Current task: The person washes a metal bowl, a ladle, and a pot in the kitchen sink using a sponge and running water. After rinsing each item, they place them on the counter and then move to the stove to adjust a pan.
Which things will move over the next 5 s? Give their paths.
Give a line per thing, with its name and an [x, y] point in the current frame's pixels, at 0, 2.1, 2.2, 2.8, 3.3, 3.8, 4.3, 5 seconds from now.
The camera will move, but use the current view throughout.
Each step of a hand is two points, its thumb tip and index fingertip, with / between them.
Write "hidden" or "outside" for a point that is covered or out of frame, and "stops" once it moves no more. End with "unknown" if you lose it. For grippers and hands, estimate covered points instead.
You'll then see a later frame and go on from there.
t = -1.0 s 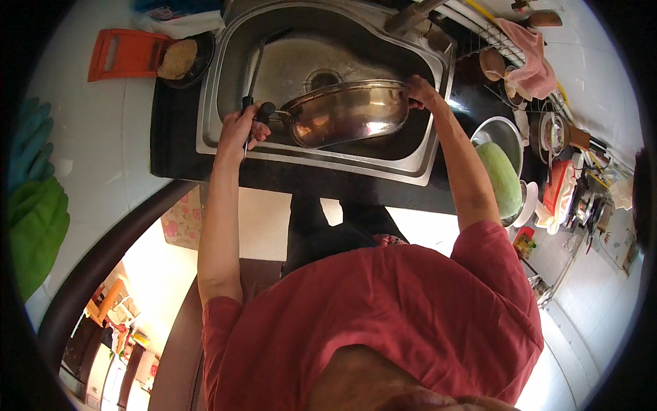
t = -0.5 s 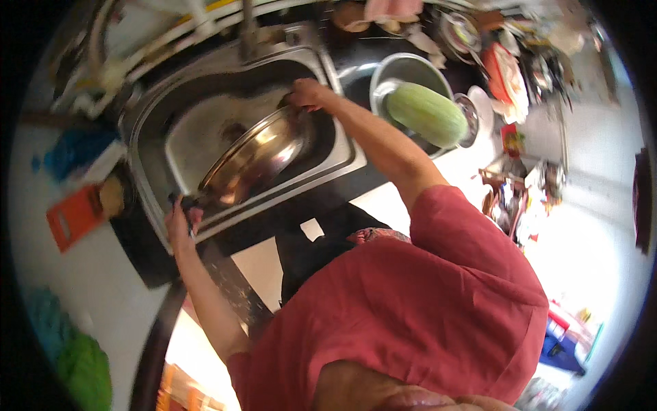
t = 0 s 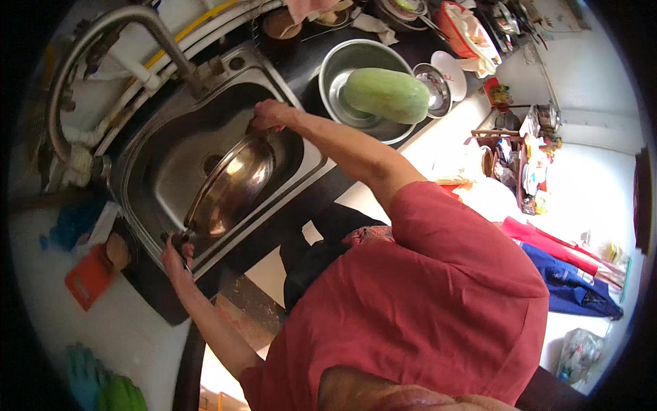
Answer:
steel two-handled pot: [232, 185] [191, 197] [191, 196] [193, 187] [181, 204] stops
metal ladle with black handle: [161, 206] [171, 211] [171, 211] [171, 205] [194, 212] [193, 201] [189, 200] [208, 215]
brown scrubbing sponge: hidden [241, 122] [240, 122] [226, 125] [210, 93] [218, 80] [218, 80] [185, 184]
left hand: [169, 234]/[179, 232] [193, 225]/[193, 220] [194, 224]/[193, 220] [192, 221]/[188, 221] [208, 225]/[208, 218] [200, 214]/[202, 206] [196, 216]/[198, 203] [216, 225]/[217, 211]
right hand: [255, 127]/[264, 123] [246, 123]/[243, 117] [247, 123]/[243, 118] [233, 124]/[230, 120] [232, 88]/[219, 79] [239, 77]/[228, 66] [243, 76]/[230, 66] [198, 179]/[186, 178]

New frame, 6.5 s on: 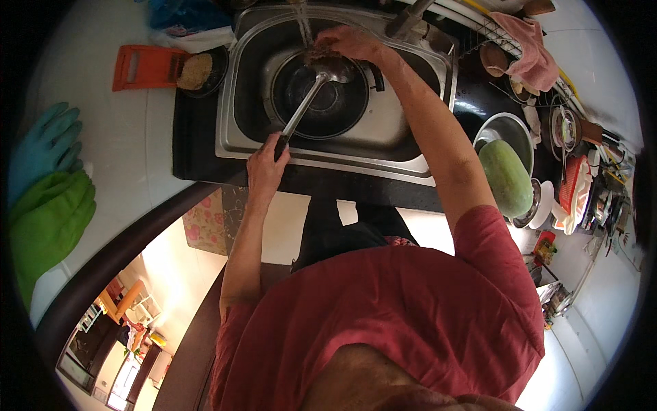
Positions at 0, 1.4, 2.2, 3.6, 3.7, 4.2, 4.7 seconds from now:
metal ladle with black handle: [305, 106] [303, 39] [293, 121] [374, 128] [396, 117] [489, 162] [482, 154]
brown scrubbing sponge: [326, 62] [326, 50] [432, 56] [329, 122] stops
left hand: [287, 147]/[279, 133] [293, 36]/[310, 31] [298, 133]/[304, 131] [303, 166]/[304, 158] [312, 166]/[312, 157] [394, 188]/[400, 167] [443, 184]/[446, 168]
right hand: [329, 47]/[316, 42] [345, 64]/[341, 43] [437, 67]/[437, 52] [384, 141]/[387, 144] [406, 143]/[403, 150] [478, 160]/[475, 154] [475, 146]/[473, 144]

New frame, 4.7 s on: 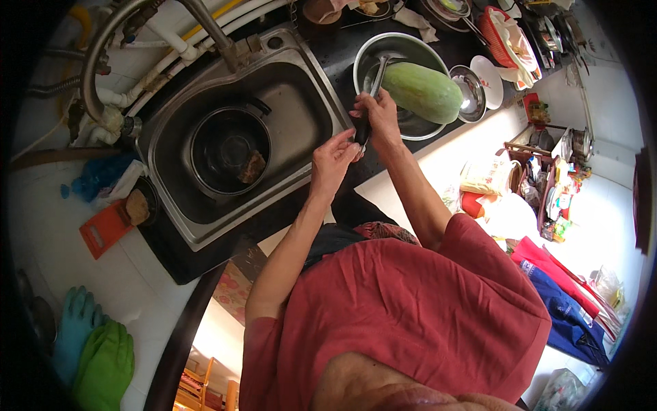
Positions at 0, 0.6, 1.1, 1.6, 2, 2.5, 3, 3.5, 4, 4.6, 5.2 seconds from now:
metal ladle with black handle: [374, 92] [374, 101] [352, 101] stops
brown scrubbing sponge: [250, 167] [250, 167] [250, 167] [253, 161] [241, 125] [219, 147] [212, 154] [206, 161] [204, 135] [265, 141] [244, 186]
left hand: [357, 146]/[353, 130] [350, 144]/[353, 134] [279, 156]/[278, 150] [208, 189]/[200, 192] [215, 182]/[206, 191] [208, 183]/[208, 185] [209, 186]/[211, 188] [213, 184]/[212, 187] [211, 184]/[207, 190] [208, 184]/[210, 187] [206, 187]/[214, 187]
right hand: [363, 91]/[363, 91] [368, 101]/[382, 95] [285, 129]/[283, 109] [257, 158]/[250, 150] [249, 126]/[246, 117] [233, 146]/[226, 141] [224, 155]/[218, 149] [221, 160]/[207, 154] [212, 140]/[203, 132] [258, 142]/[248, 138] [257, 191]/[244, 177]

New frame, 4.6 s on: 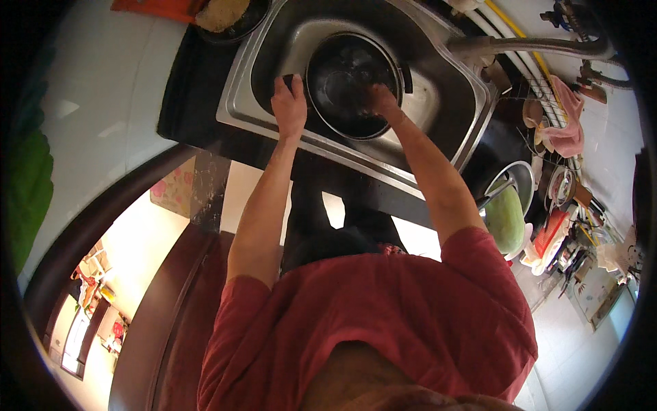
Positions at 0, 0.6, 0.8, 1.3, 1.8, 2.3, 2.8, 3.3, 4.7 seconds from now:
steel two-handled pot: [353, 85] [352, 87] [354, 87] [355, 87] [352, 88] [352, 88] [356, 88] [364, 86] [347, 51]
brown scrubbing sponge: [366, 101] [325, 117] [341, 126] [393, 112] [334, 111] [377, 80] [384, 85] [392, 91] [478, 73]
left hand: [296, 76]/[288, 78] [291, 76]/[293, 83] [293, 75]/[296, 83] [294, 74]/[295, 82] [289, 75]/[288, 81] [290, 75]/[290, 81] [294, 77]/[295, 76] [303, 113]/[323, 90] [297, 56]/[295, 51]
right hand: [360, 93]/[354, 80] [330, 136]/[331, 109] [348, 142]/[340, 120] [395, 109]/[388, 102] [338, 111]/[335, 108] [380, 86]/[375, 80] [385, 101]/[384, 95] [404, 100]/[396, 81] [478, 89]/[484, 74]

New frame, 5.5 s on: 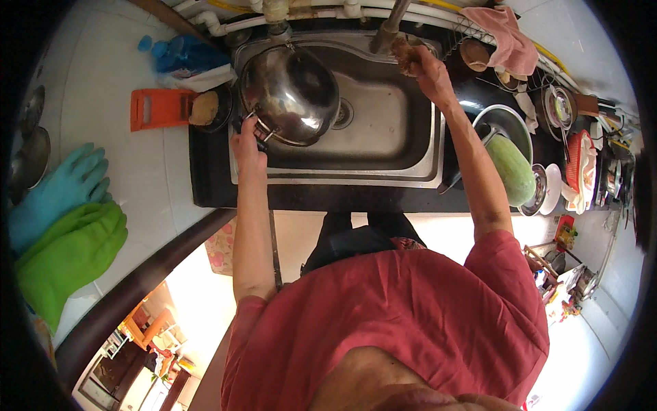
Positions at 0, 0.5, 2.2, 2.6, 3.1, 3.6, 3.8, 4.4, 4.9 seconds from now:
steel two-handled pot: [289, 95] [292, 96] [303, 114] [306, 107] [295, 119] [287, 103] [295, 102] [295, 93] [294, 89]
brown scrubbing sponge: [406, 55] [330, 80] [295, 64] [350, 63] [270, 86] [295, 76] [300, 53] [355, 71] [309, 72]
left hand: [252, 115]/[250, 120] [256, 114]/[252, 118] [282, 133]/[279, 127] [273, 153]/[270, 146] [275, 115]/[273, 106] [256, 123]/[252, 120] [252, 125]/[248, 123] [242, 127]/[241, 124] [260, 118]/[257, 118]
right hand: [415, 64]/[412, 50] [347, 90]/[338, 71] [306, 63]/[287, 58] [344, 59]/[328, 54] [289, 96]/[267, 87] [301, 82]/[291, 67] [302, 54]/[294, 41] [347, 62]/[340, 57] [315, 73]/[300, 61]

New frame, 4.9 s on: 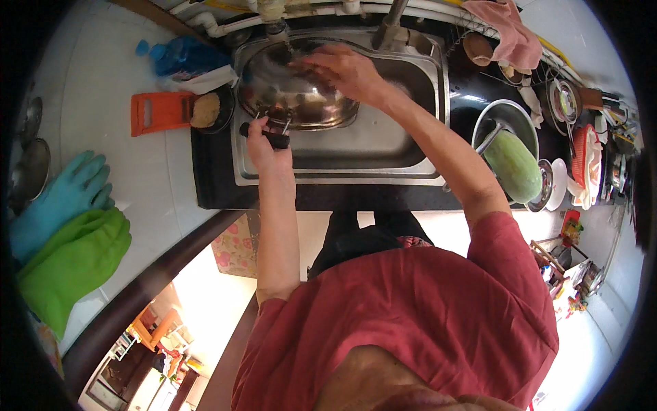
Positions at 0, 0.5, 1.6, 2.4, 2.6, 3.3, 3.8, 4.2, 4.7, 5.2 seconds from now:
steel two-handled pot: [297, 87] [297, 85] [295, 113] [312, 136] [318, 141] [311, 137] stops
brown scrubbing sponge: [311, 70] [349, 69] [419, 60] [395, 90] [390, 96] [391, 113] stops
left hand: [262, 118]/[260, 118] [257, 115]/[258, 110] [243, 133]/[245, 132] [264, 161]/[267, 159] [269, 162]/[271, 162] [258, 162]/[247, 162] [258, 161]/[246, 158] [260, 154]/[248, 155] [247, 160]/[241, 158] [333, 160]/[324, 159]
right hand: [318, 70]/[302, 59] [347, 72]/[339, 60] [420, 57]/[433, 48] [397, 91]/[402, 83] [392, 98]/[394, 91] [369, 131]/[377, 112] [386, 169]/[396, 156] [385, 166]/[396, 156] [383, 165]/[393, 155] [382, 162]/[391, 154]

